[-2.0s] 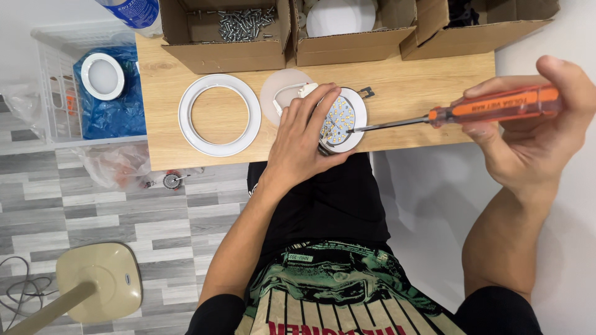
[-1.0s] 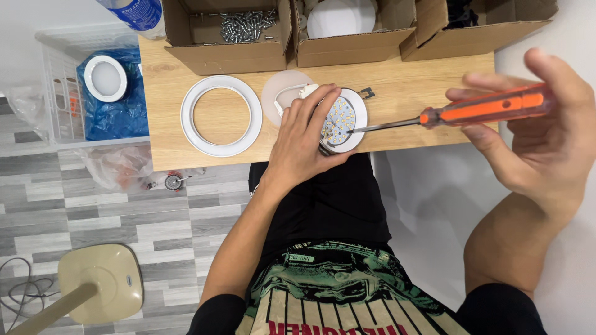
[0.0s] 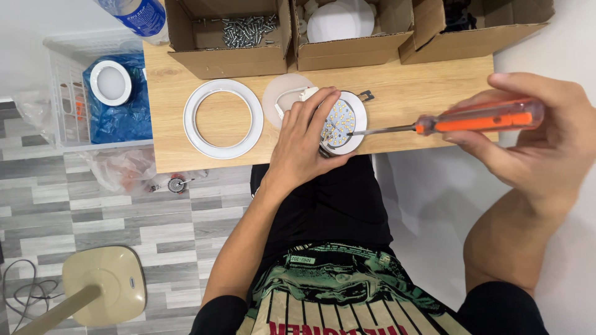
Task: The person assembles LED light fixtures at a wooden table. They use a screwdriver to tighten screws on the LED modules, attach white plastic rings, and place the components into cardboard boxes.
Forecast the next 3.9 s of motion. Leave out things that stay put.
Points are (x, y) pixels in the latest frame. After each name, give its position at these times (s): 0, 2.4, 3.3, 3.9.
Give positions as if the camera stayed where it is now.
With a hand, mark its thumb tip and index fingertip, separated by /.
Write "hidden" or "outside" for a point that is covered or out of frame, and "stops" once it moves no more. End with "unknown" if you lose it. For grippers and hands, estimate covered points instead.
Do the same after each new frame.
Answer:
orange-handled screwdriver: (449, 123) outside (419, 203) (425, 213)
LED module with white rim: (338, 123) (347, 122) (350, 191) (352, 203)
left hand: (355, 154)/(339, 99) (362, 157)/(343, 98) (347, 245)/(336, 150) (347, 264)/(303, 219)
right hand: (447, 136)/(503, 84) outside (367, 191)/(404, 166) (375, 198)/(417, 193)

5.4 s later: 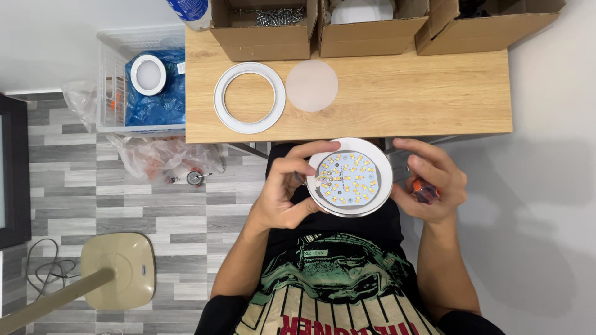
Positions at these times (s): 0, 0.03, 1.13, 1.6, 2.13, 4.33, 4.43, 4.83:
orange-handled screwdriver: (423, 190) (423, 190) (413, 151) (428, 178) (415, 169) (374, 195) (373, 191) (384, 165)
LED module with white rim: (349, 177) (349, 178) (347, 148) (354, 172) (353, 173) hidden hidden hidden
left hand: (330, 209)/(311, 176) (330, 209)/(312, 175) (322, 154)/(307, 156) (323, 191)/(318, 169) (326, 200)/(309, 171) unknown
right hand: (387, 183)/(408, 164) (387, 183)/(406, 165) (381, 150)/(400, 152) (386, 190)/(401, 160) (388, 196)/(397, 168) (353, 195)/(347, 181) (352, 194)/(347, 179) (356, 170)/(355, 150)

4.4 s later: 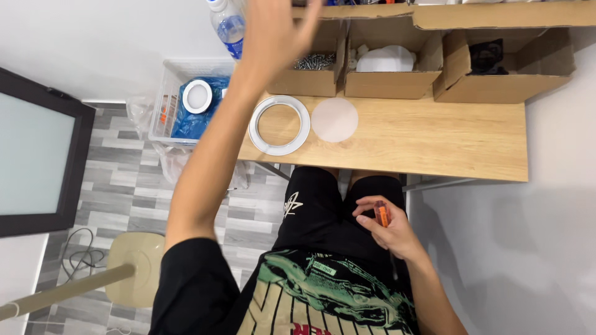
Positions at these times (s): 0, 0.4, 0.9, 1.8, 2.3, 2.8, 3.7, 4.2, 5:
orange-handled screwdriver: (384, 223) (395, 199) (398, 210) (410, 208) (374, 226) (385, 198) (374, 204) (389, 189) (418, 209)
white plastic ring: (279, 125) (279, 125) (279, 125) (279, 125) (279, 125) (279, 125) (279, 128) (326, 179) (351, 182)
translucent diffuser disc: (334, 120) (337, 124) (343, 125) (368, 208) (356, 205) (360, 168) (380, 65) stops
right hand: (363, 223)/(360, 209) (367, 200)/(368, 181) (376, 209)/(373, 197) (389, 205)/(390, 183) (351, 256)/(352, 183) (355, 211)/(360, 192) (356, 211)/(348, 200) (367, 190)/(363, 165) (389, 192)/(391, 183)

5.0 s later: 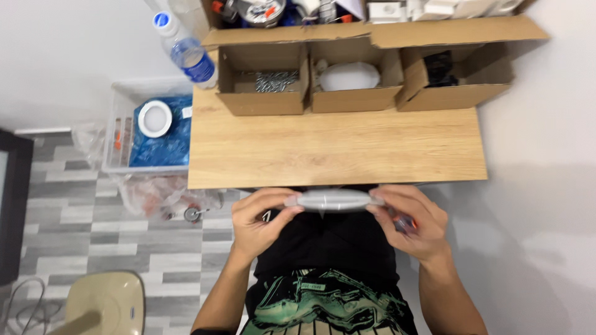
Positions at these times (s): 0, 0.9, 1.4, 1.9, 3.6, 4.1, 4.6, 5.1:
orange-handled screwdriver: (404, 223) (382, 149) (385, 150) (373, 146) (401, 184) (382, 172) (390, 168) (390, 168)
white plastic ring: (333, 200) outside outside hidden hidden hidden hidden hidden
white light cover with diffuser: (155, 119) (155, 119) (155, 119) (155, 119) (143, 120) (113, 205) (229, 271) (309, 227)
LED module with dark gray rim: hidden hidden hidden hidden hidden (129, 191) (246, 259) (319, 225)
left hand: (303, 210)/(299, 201) outside outside (300, 124)/(300, 124) (164, 120)/(130, 118) (134, 220)/(126, 179) (234, 283)/(236, 224) (314, 250)/(305, 210)
right hand: (374, 209)/(375, 200) (332, 159)/(350, 151) (334, 161)/(352, 150) (328, 162)/(334, 142) (374, 187)/(386, 164) (335, 176)/(355, 143) (261, 288)/(257, 234) (319, 230)/(317, 212)

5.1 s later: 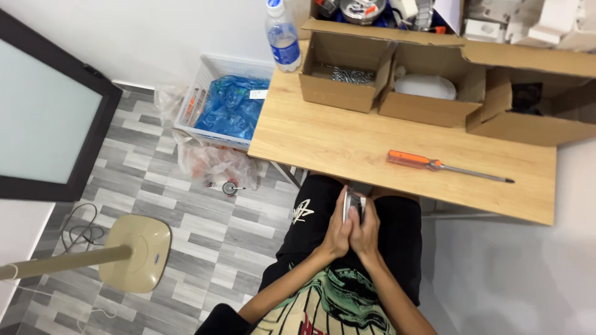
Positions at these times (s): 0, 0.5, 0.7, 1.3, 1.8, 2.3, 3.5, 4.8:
orange-handled screwdriver: (441, 166) (441, 166) (441, 166) (441, 166) (441, 166) (441, 166) (441, 166) (481, 153)
white light cover with diffuser: (346, 206) (356, 208) (359, 207) (347, 204) (327, 220) (305, 156) (319, 132) (319, 132)
LED module with dark gray rim: (357, 207) (366, 207) (368, 205) (362, 206) (388, 228) (392, 207) (376, 181) (379, 176)
left hand: (348, 224)/(347, 191) (365, 197)/(360, 180) (374, 225)/(357, 185) (348, 188)/(357, 185) (312, 218)/(328, 209) (287, 156)/(280, 142) (386, 214)/(359, 156) (393, 206)/(385, 176)
right hand: (355, 211)/(357, 197) (362, 205)/(366, 194) (367, 202)/(362, 197) (363, 208)/(367, 194) (418, 221)/(378, 207) (429, 198)/(399, 190) (429, 187)/(396, 177) (482, 156)/(548, 125)

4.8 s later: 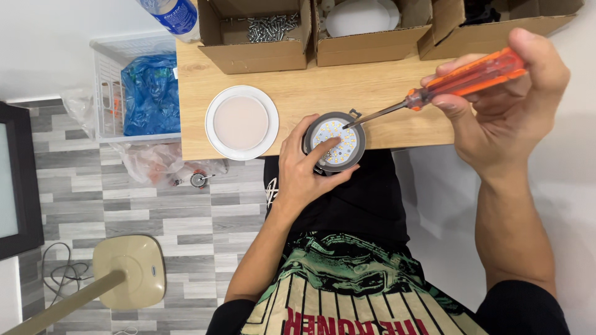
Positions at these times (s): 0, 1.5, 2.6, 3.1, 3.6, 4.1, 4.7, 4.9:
orange-handled screwdriver: (440, 90) (370, 90) (372, 103) (378, 106) (399, 112) (401, 111) (388, 124) (386, 106)
left hand: (358, 170)/(340, 143) (358, 169)/(340, 143) (359, 170)/(319, 136) stops
right hand: (441, 99)/(518, 43) (347, 114)/(366, 56) (374, 118)/(370, 80) (380, 121)/(382, 78) (396, 133)/(407, 70) (399, 130)/(407, 70) (365, 140)/(396, 88) (368, 131)/(408, 70)

